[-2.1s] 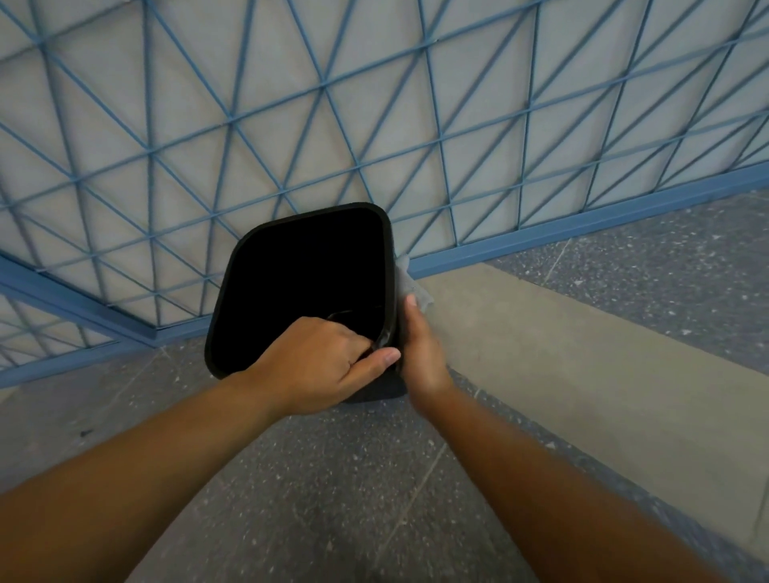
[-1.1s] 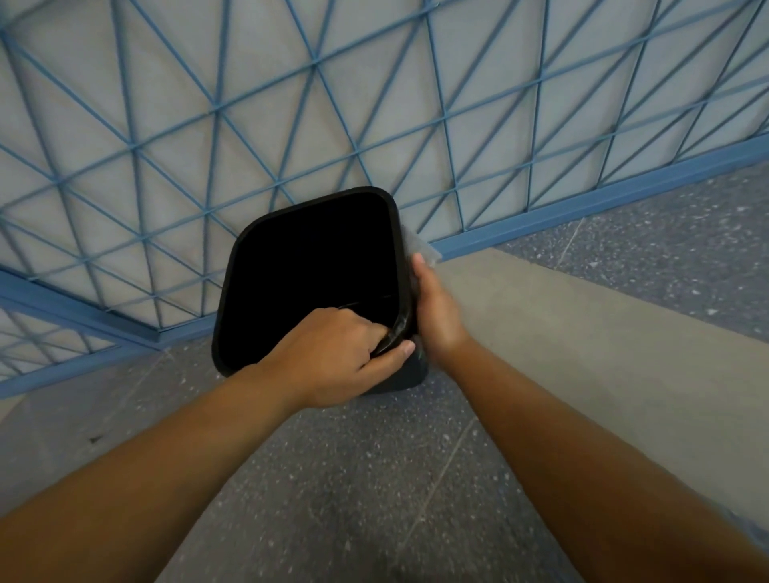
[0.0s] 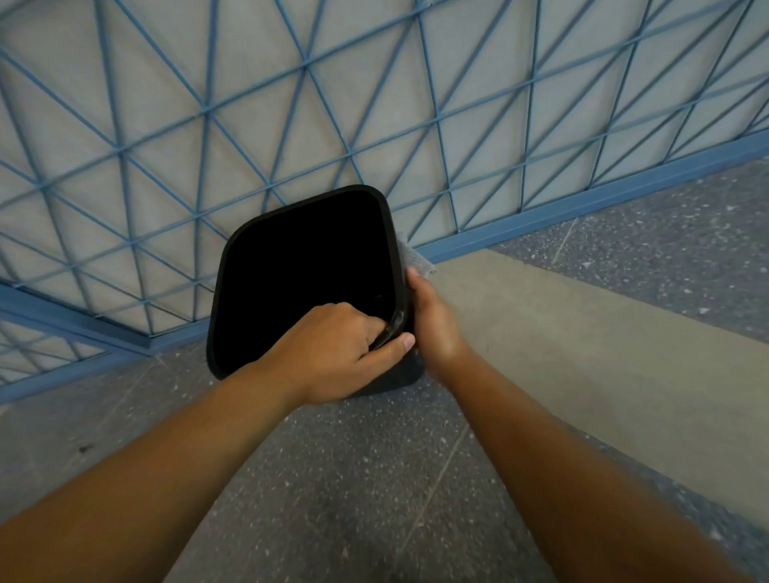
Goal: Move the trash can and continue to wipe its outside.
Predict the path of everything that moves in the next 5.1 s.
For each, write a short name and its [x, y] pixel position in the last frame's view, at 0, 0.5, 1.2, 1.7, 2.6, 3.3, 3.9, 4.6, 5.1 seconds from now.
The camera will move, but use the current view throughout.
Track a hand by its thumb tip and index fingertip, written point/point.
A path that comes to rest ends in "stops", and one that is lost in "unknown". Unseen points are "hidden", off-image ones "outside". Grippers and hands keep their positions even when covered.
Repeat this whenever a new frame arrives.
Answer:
gray cleaning cloth: [415, 261] [417, 274] [413, 271] [415, 295] [413, 275] [413, 282] [412, 288] [412, 282] [414, 298]
left hand: [415, 333]/[362, 359] [411, 337]/[361, 361] [404, 334]/[355, 358] [410, 328]/[356, 358] [403, 340]/[346, 358] [395, 342]/[343, 354] [397, 336]/[344, 351] [388, 340]/[342, 347] [390, 340]/[347, 349]
right hand: [404, 275]/[374, 277] [401, 292]/[375, 284] [399, 288]/[376, 278] [408, 308]/[396, 287] [399, 291]/[384, 264] [400, 295]/[386, 284] [414, 295]/[396, 289] [410, 291]/[382, 297] [401, 316]/[370, 319]

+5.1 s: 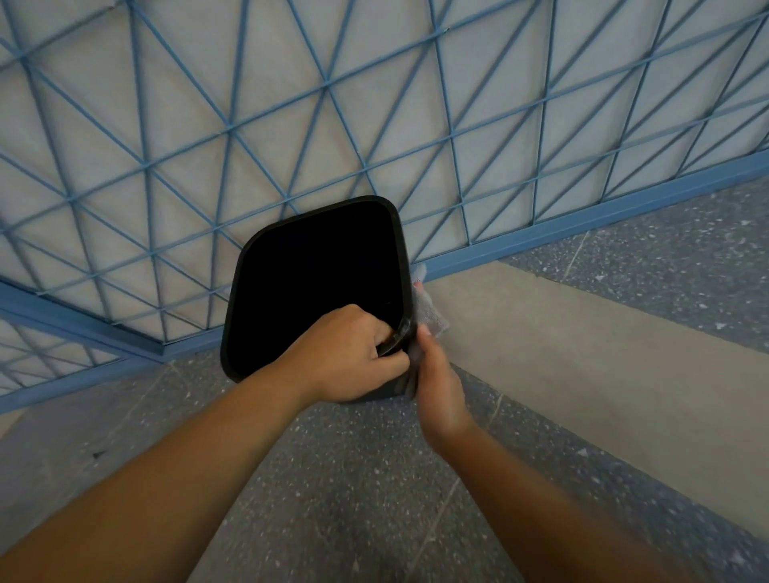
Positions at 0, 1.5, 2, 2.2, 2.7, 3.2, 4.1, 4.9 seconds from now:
black trash can: [324, 295] [349, 309] [348, 298] [350, 296] [346, 300] [341, 302] stops
gray cleaning cloth: [428, 310] [472, 345] [430, 294] [433, 303] [433, 316] [433, 319] [427, 309] [431, 343]
left hand: [405, 353]/[363, 362] [422, 336]/[382, 379] stops
right hand: [415, 328]/[383, 330] [484, 328]/[461, 336] [423, 296]/[417, 274] [424, 296]/[415, 303] [422, 315]/[417, 321] [421, 320]/[417, 326] [415, 314]/[406, 317] [415, 351]/[412, 344]

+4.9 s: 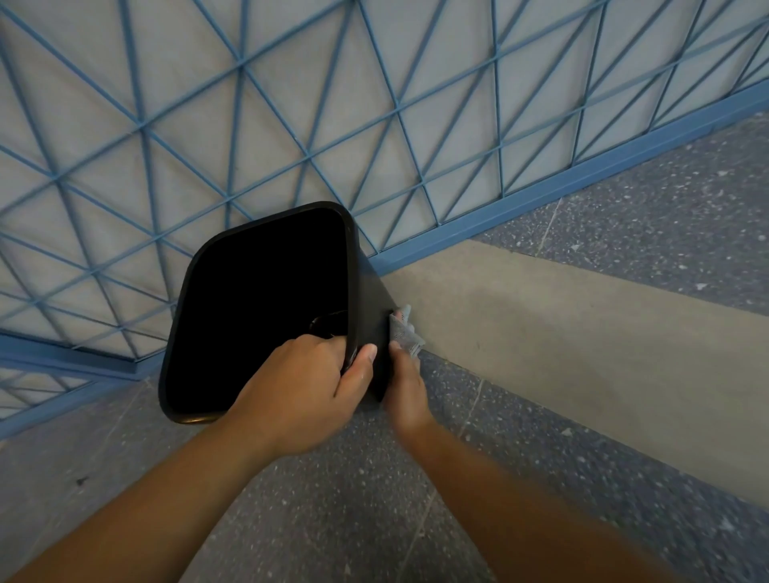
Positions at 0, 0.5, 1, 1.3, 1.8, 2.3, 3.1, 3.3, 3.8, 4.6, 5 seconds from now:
gray cleaning cloth: [405, 334] [407, 324] [398, 301] [399, 292] [395, 286] [399, 288] [396, 288] [395, 284] [396, 291] [397, 296] [400, 304]
right hand: [387, 345]/[386, 337] [389, 331]/[383, 330] [384, 311]/[374, 307] [382, 297]/[375, 304] [377, 294]/[369, 303] [384, 290]/[375, 299] [380, 284]/[367, 297] [378, 290]/[370, 304] [379, 292]/[369, 304] [381, 307]/[370, 306] [386, 313]/[371, 316]

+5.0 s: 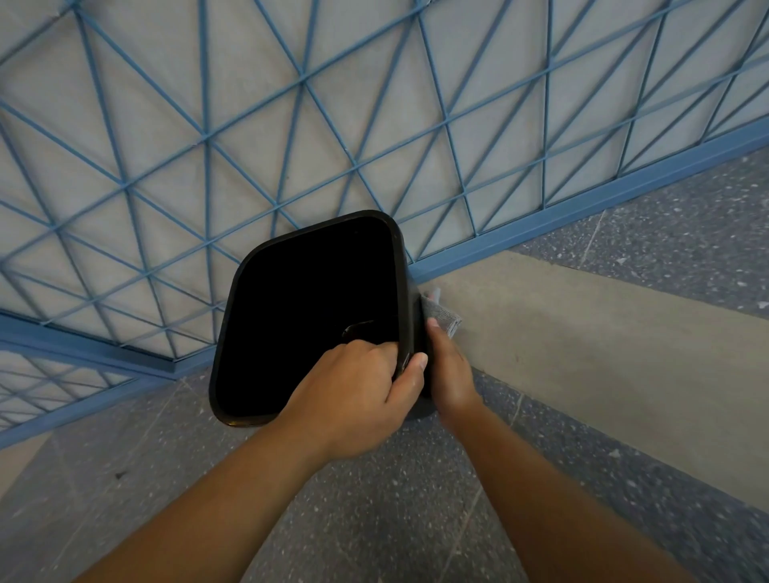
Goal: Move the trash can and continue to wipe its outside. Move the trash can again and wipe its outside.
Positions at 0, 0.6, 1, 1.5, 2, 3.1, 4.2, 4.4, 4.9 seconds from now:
black trash can: [322, 319] [321, 320] [321, 320] [323, 320] [327, 318] [323, 325] [325, 335] [326, 336] [314, 363]
gray cleaning cloth: [440, 314] [442, 348] [449, 362] [443, 357] [427, 271] [424, 283] [509, 334] [514, 340] [507, 335]
left hand: [427, 355]/[396, 394] [426, 356]/[392, 396] [427, 355]/[389, 395] [425, 353]/[390, 394] [425, 357]/[391, 395] [402, 339]/[387, 397] [416, 264]/[386, 297] [413, 275]/[389, 306] [352, 412]/[313, 422]
right hand: [426, 322]/[409, 325] [423, 366]/[411, 367] [431, 373]/[418, 363] [423, 365]/[416, 357] [416, 273]/[400, 275] [422, 281]/[402, 298] [523, 324]/[504, 319] [529, 329]/[502, 323] [525, 320]/[503, 323]

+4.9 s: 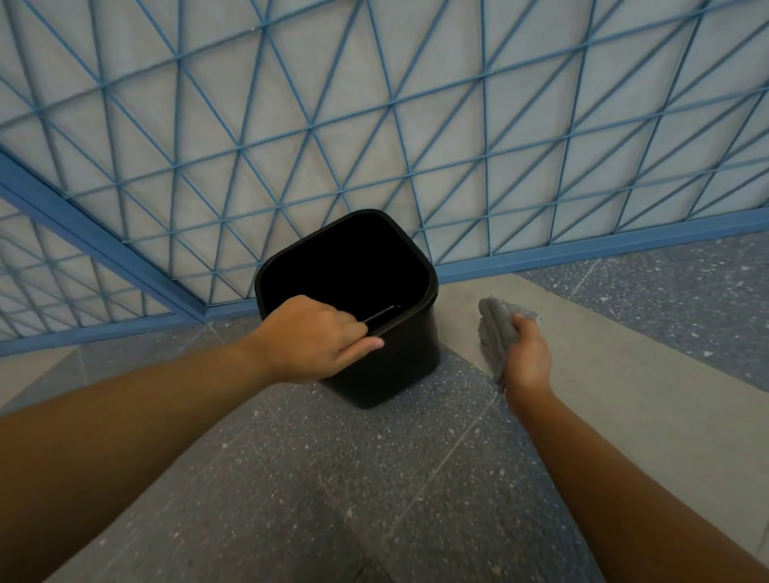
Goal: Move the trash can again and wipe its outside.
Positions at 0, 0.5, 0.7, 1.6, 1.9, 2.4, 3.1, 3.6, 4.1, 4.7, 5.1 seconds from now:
black trash can: [354, 301] [337, 309] [340, 305] [399, 282] [397, 271] [396, 263] stops
gray cleaning cloth: [499, 329] [480, 321] [491, 323] [504, 319] [472, 290] [469, 241] [470, 247] [475, 248] [478, 289] [474, 255] [476, 242]
left hand: [375, 338]/[340, 347] [440, 279]/[403, 308] [428, 282]/[406, 310] [476, 298]/[427, 323] [470, 305]/[437, 329] [478, 301]/[438, 321] [473, 301]/[435, 323] [474, 297]/[435, 323] [474, 294]/[442, 319] [475, 291]/[436, 316] [474, 297]/[435, 323]
right hand: [515, 317]/[498, 322] [488, 311]/[475, 312] [506, 310]/[490, 316] [511, 313]/[486, 304] [463, 299]/[452, 287] [468, 244]/[442, 243] [470, 248]/[440, 252] [468, 251]/[436, 251] [470, 303]/[440, 297] [475, 261]/[442, 262] [470, 246]/[438, 248]

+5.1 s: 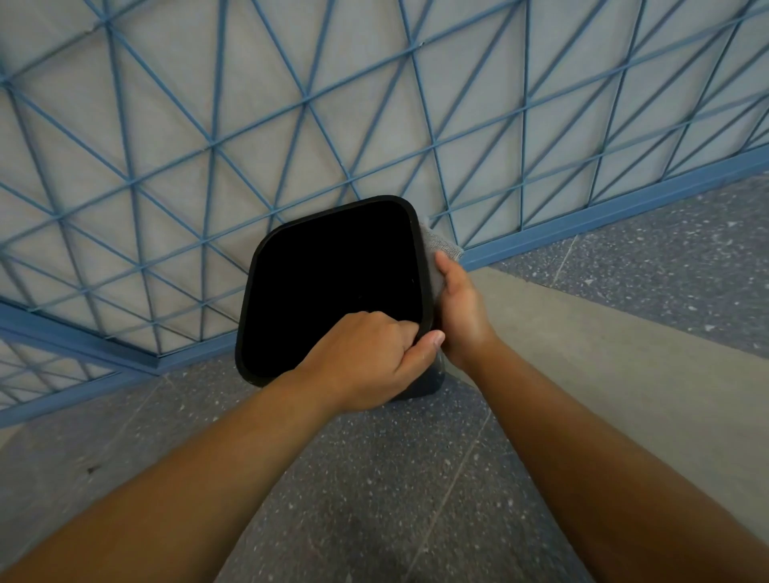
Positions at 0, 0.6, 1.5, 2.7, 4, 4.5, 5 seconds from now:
black trash can: [341, 296] [339, 297] [340, 296] [342, 296] [321, 330] [321, 317] [324, 315]
gray cleaning cloth: [439, 249] [434, 238] [440, 273] [436, 276] [465, 363] [429, 326] [425, 307]
left hand: [443, 328]/[402, 365] [444, 330]/[397, 361] [442, 333]/[402, 367] [440, 323]/[413, 361] [412, 334]/[384, 363] [402, 340]/[386, 364] [403, 339]/[389, 365]
right hand: [432, 256]/[396, 262] [427, 236]/[402, 258] [434, 285]/[412, 276] [440, 285]/[417, 275] [458, 376]/[456, 364] [408, 330]/[400, 324] [408, 309]/[404, 307]

